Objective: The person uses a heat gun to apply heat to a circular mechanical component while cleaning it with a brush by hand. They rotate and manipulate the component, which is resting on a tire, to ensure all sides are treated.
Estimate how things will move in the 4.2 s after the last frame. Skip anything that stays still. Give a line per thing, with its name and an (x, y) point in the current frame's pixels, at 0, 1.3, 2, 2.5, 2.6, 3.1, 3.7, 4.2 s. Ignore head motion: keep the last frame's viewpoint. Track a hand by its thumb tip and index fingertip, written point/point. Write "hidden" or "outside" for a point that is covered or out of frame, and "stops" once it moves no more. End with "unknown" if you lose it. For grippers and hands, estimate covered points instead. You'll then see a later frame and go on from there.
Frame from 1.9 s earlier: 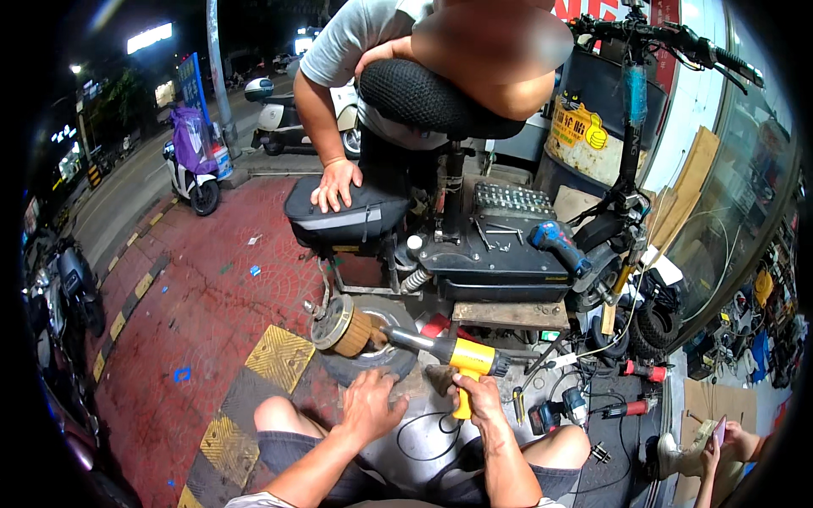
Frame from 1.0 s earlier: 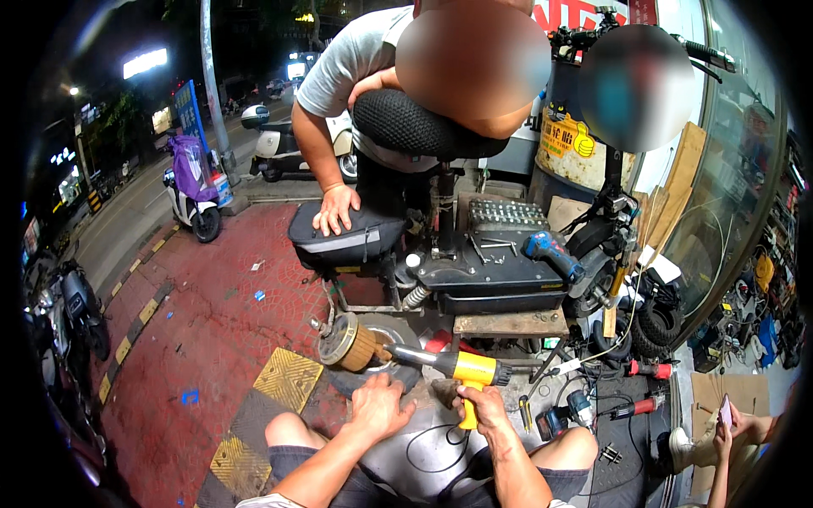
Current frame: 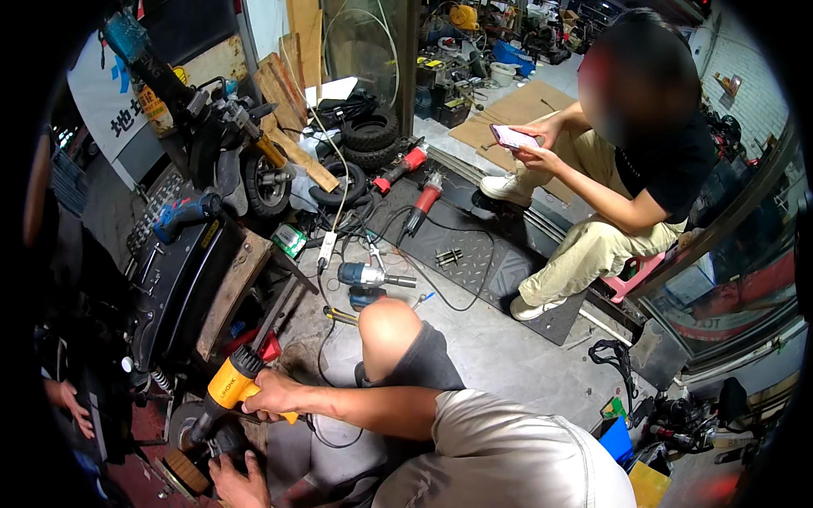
yellow and black heat gun: (230, 386) (205, 382) (177, 364) (188, 340) (198, 354) (199, 386) (208, 395) (214, 389)
left hand: (250, 455)/(218, 448) (357, 420)/(358, 422) (338, 424)/(344, 430) (309, 467)/(293, 465) (303, 482)/(286, 476) (150, 497)/(153, 492) (161, 491)/(170, 487) (162, 481)/(172, 477)
right hand: (245, 407)/(241, 400) (232, 406)/(225, 388) (194, 384)/(188, 377) (204, 355)/(210, 359) (213, 367)/(221, 372) (220, 404)/(225, 403) (233, 414)/(217, 399) (241, 408)/(224, 396)

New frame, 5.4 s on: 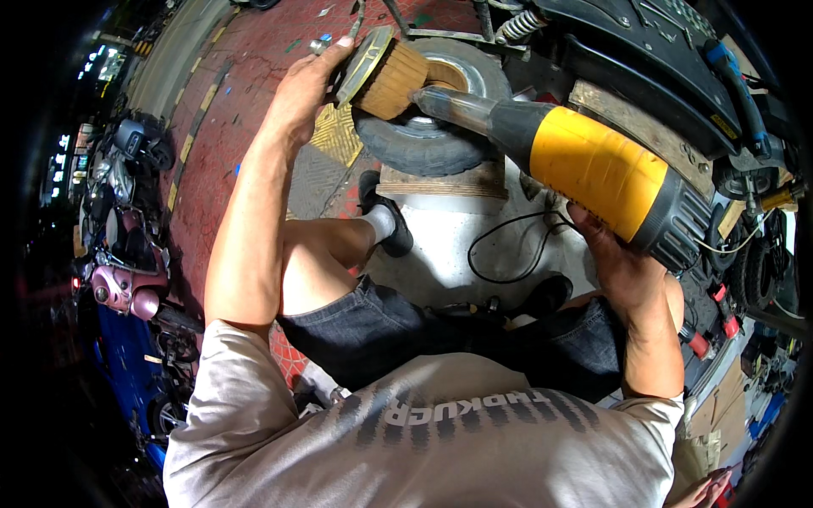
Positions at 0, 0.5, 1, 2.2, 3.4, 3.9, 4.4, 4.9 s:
yellow and black heat gun: (589, 165) (555, 192) (536, 179) (533, 183) (574, 89) (529, 80) (521, 58) (661, 69)
round hub motor stator with metal cover: (382, 74) (385, 74) (385, 73) (386, 73) (380, 73) (378, 73) (388, 68) (408, 60)
left hand: (349, 41)/(361, 55) (352, 42)/(362, 60) (350, 42)/(361, 60) (342, 40)/(361, 54) (343, 41)/(366, 55) (341, 43)/(362, 57) (352, 41)/(372, 64) (373, 33)/(385, 57)
right hand: (571, 221)/(577, 187) (566, 236)/(585, 190) (556, 233)/(574, 174) (549, 233)/(570, 178) (588, 144)/(596, 112) (552, 130)/(561, 104) (534, 101)/(555, 102) (669, 142)/(678, 155)

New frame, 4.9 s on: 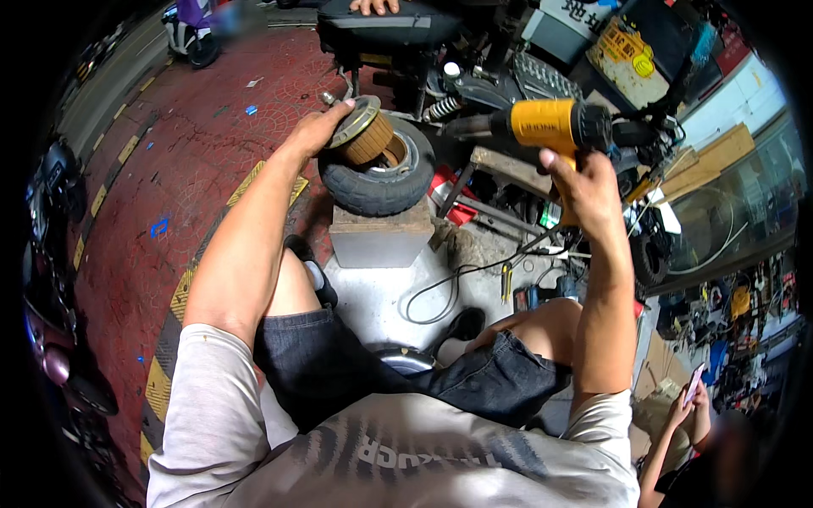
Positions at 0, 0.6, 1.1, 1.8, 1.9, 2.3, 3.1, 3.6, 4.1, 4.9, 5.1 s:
yellow and black heat gun: (539, 124) (471, 116) (446, 114) (452, 113) (455, 113) (457, 116) (452, 112) (458, 109) (498, 104) (477, 105) (472, 104)
right hand: (544, 156)/(550, 166) (473, 143)/(483, 148) (448, 132)/(456, 140) (457, 126)/(464, 143) (458, 125)/(466, 143) (461, 126)/(469, 144) (452, 124)/(472, 142) (462, 124)/(485, 139) (507, 124)/(526, 141) (480, 121)/(499, 138) (476, 118)/(495, 136)

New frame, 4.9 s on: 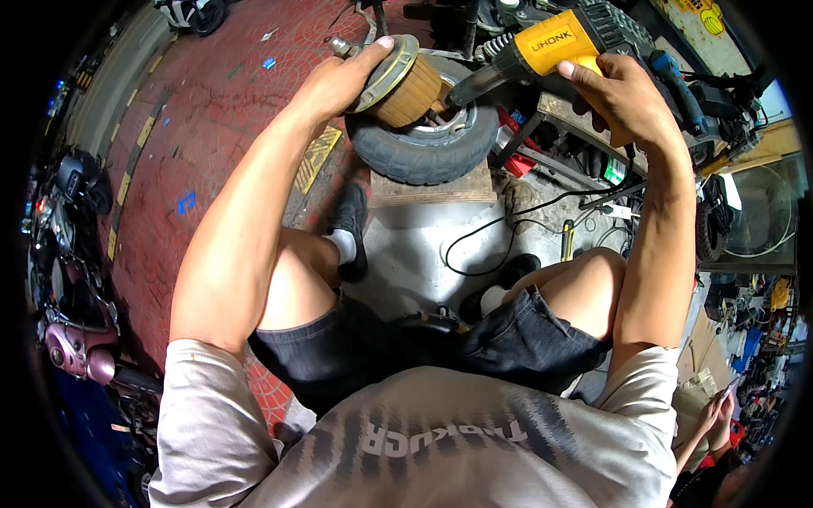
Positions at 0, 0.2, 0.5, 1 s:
yellow and black heat gun: (551, 44) (544, 42) (542, 36) (535, 37)
right hand: (560, 67)/(581, 90) (552, 62)/(574, 86) (554, 53)/(572, 75) (549, 54)/(569, 76)

